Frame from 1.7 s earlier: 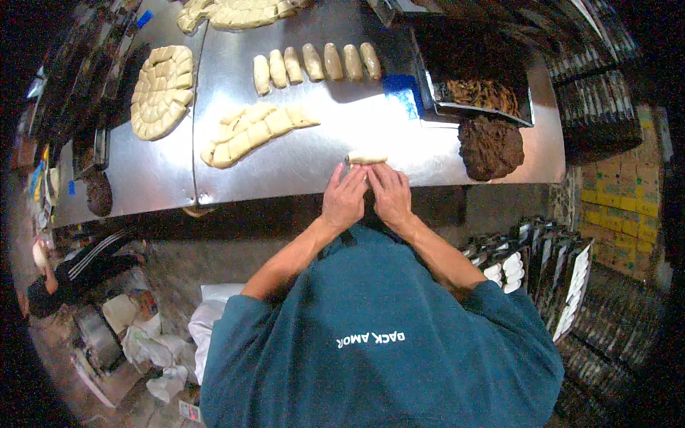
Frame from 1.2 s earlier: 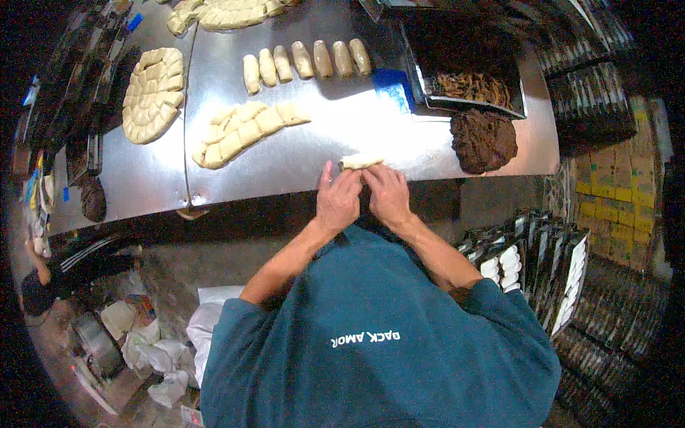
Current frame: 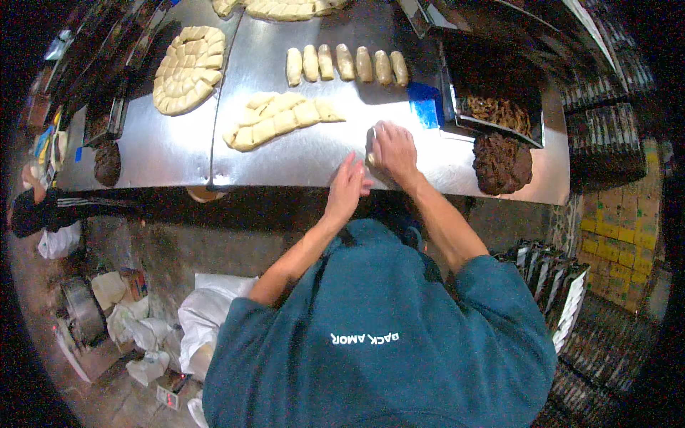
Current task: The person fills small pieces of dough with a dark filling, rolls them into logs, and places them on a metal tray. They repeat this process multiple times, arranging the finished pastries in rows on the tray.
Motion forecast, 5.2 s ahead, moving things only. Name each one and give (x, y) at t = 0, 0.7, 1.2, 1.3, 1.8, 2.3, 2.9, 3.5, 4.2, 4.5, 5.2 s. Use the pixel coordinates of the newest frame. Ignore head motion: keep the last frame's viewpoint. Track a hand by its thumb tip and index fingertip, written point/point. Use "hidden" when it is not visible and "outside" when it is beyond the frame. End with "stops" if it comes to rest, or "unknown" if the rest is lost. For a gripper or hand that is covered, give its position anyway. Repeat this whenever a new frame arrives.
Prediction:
filled dough log: (372, 158) (392, 153) (272, 57) (271, 61) (273, 69) stops
pale dough piece: (330, 111) (330, 111) (330, 114) (330, 115) (330, 117) (430, 123) (412, 124) (390, 126) (369, 114) (363, 117) (373, 139)
left hand: (359, 167)/(351, 154) (322, 182)/(323, 174) (203, 189)/(207, 181) (188, 196)/(192, 189) (250, 158)/(254, 150) (328, 141)/(315, 116) (402, 75)/(392, 84) (354, 119)/(366, 119) (396, 144)/(377, 113) (389, 148)/(371, 117) (384, 208)/(395, 180)
right hand: (375, 144)/(376, 125) (399, 161)/(395, 147) (277, 66)/(281, 46) (276, 71)/(280, 53) (335, 119)/(344, 109) (440, 118)/(440, 116) (420, 80)/(406, 78) (427, 62)/(420, 88) (467, 163)/(474, 160) (479, 179)/(479, 174) (377, 125)/(369, 117)

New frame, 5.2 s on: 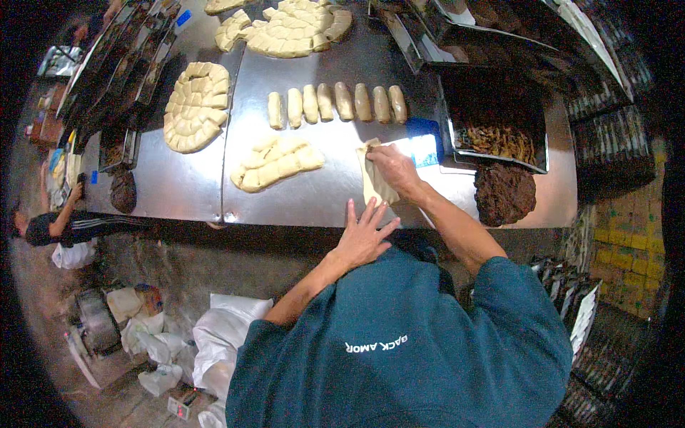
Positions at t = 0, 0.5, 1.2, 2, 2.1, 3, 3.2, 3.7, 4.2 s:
brown filling strips: hidden hidden (482, 133) (403, 137) (374, 149) (371, 154) hidden hidden hidden
left hand: (387, 244)/(397, 217) (350, 218)/(352, 199) (366, 211)/(367, 195) (325, 199)/(323, 187) (347, 176)/(339, 155) (364, 159)/(358, 145) (364, 157)/(362, 148) (366, 183)/(364, 169) (378, 208)/(380, 200)
right hand: (380, 163)/(372, 154) (422, 142)/(422, 131) (483, 135)/(484, 128) (404, 141)/(401, 136) (381, 153)/(374, 143) (378, 148)/(373, 141) (372, 153)/(368, 145) (388, 178)/(382, 157) (388, 201)/(383, 183)

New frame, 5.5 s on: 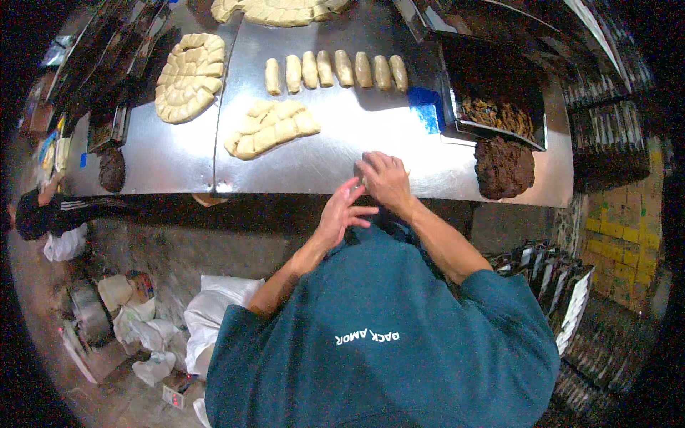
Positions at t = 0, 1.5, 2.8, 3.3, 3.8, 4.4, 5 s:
pale dough piece: (364, 179) (260, 77) (255, 80) stops
pale dough piece: hidden hidden (424, 129) (397, 133) (364, 140) (380, 147) (366, 139)
left hand: (345, 189)/(356, 179) (215, 182)/(219, 173) (337, 134)/(329, 109) (347, 84)/(347, 96) (335, 120)/(341, 136) (375, 128)/(362, 108) (387, 148)/(373, 118)
right hand: (367, 173)/(360, 158) (265, 80)/(267, 62) (424, 127)/(428, 115) (366, 86)/(357, 93) (400, 87)/(389, 105) (362, 208)/(369, 182) (493, 172)/(497, 165)

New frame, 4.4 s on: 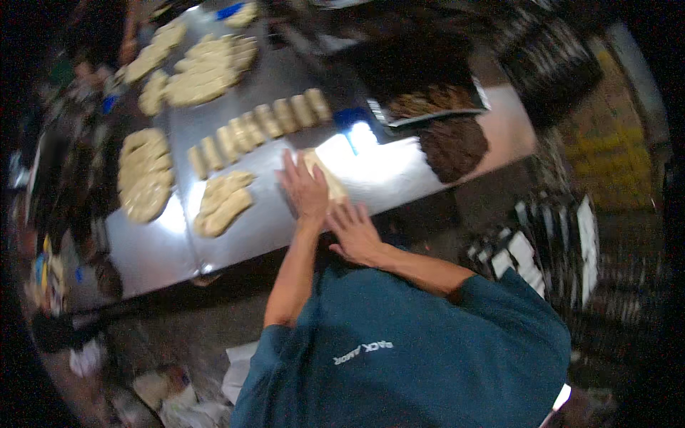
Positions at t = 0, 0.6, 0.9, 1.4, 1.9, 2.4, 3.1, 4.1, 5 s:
pale dough piece: (327, 182) (313, 179) (320, 178) (325, 184) (330, 185) (325, 185) (326, 185) (330, 189) hidden
dollop of dark paste: hidden hidden (456, 146) (315, 162) (316, 164) (316, 165) (316, 165) hidden hidden
brown filling strips: hidden hidden hidden hidden hidden (397, 109) (331, 136) (317, 162) hidden
left hand: (317, 166)/(298, 153) (337, 179)/(312, 157) (357, 215)/(344, 186) (358, 223)/(357, 201) (336, 186)/(317, 166) (333, 194)/(315, 169) (301, 198)/(291, 184) (316, 177)/(309, 167) (329, 198)/(327, 188)
right hand: (334, 243)/(330, 218) (445, 157)/(446, 149) (455, 144)/(457, 139) (325, 169)/(315, 160) (376, 117)/(371, 108) (402, 115)/(404, 107) (336, 141)/(337, 141) (323, 154)/(318, 148) (334, 183)/(323, 168)

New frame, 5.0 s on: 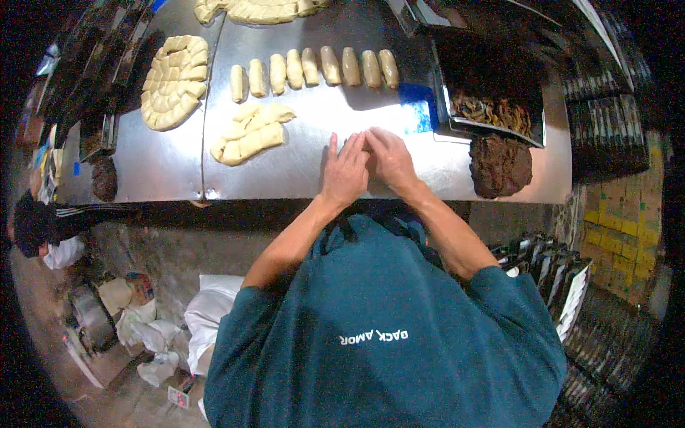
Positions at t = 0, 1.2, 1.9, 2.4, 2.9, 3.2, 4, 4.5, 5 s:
pale dough piece: hidden (359, 167) (376, 182) (357, 172) (363, 174) (363, 177) (225, 84) (230, 82) (229, 78)
left hand: (363, 165)/(364, 155) (363, 197)/(366, 188) (365, 193)/(358, 164) (335, 181)/(339, 168) (292, 198)/(287, 184) (264, 227)/(260, 219) (197, 130)/(202, 123) (238, 92)/(238, 76) (233, 94)/(233, 72)
right hand: (373, 152)/(368, 133) (380, 193)/(376, 174) (388, 183)/(387, 158) (357, 164)/(356, 148) (357, 160)/(362, 132) (375, 187)/(363, 166) (221, 90)/(228, 72) (249, 90)/(248, 75) (248, 90)/(248, 73)

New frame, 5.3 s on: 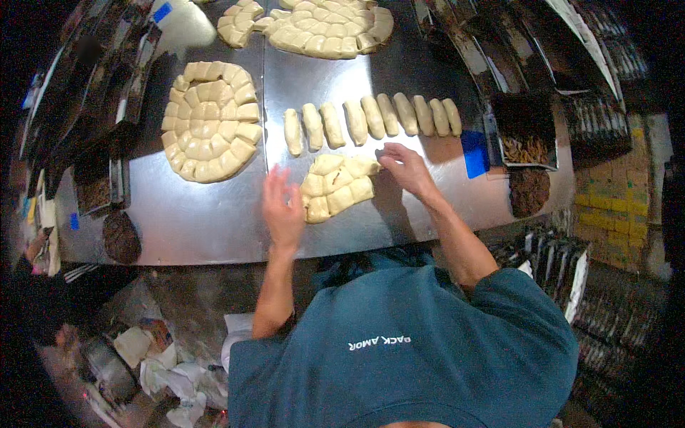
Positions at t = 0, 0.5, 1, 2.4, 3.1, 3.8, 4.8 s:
pale dough piece: (365, 166) (357, 164) (451, 181) (418, 195) (419, 194) (421, 201) (421, 201)
dollop of dark paste: hidden hidden hidden hidden (486, 176) (419, 172) (399, 185)
left hand: (296, 186)/(283, 167) (347, 181)/(328, 162) (443, 179)/(439, 160) (427, 191)/(411, 166) (434, 241)/(432, 214) (414, 259)/(417, 233) (404, 235)/(400, 222)
right hand: (381, 160)/(385, 147) (364, 146)/(362, 145) (454, 186)/(451, 170) (488, 208)/(491, 207) (491, 180)/(487, 173) (420, 195)/(409, 176) (497, 142)/(500, 141)

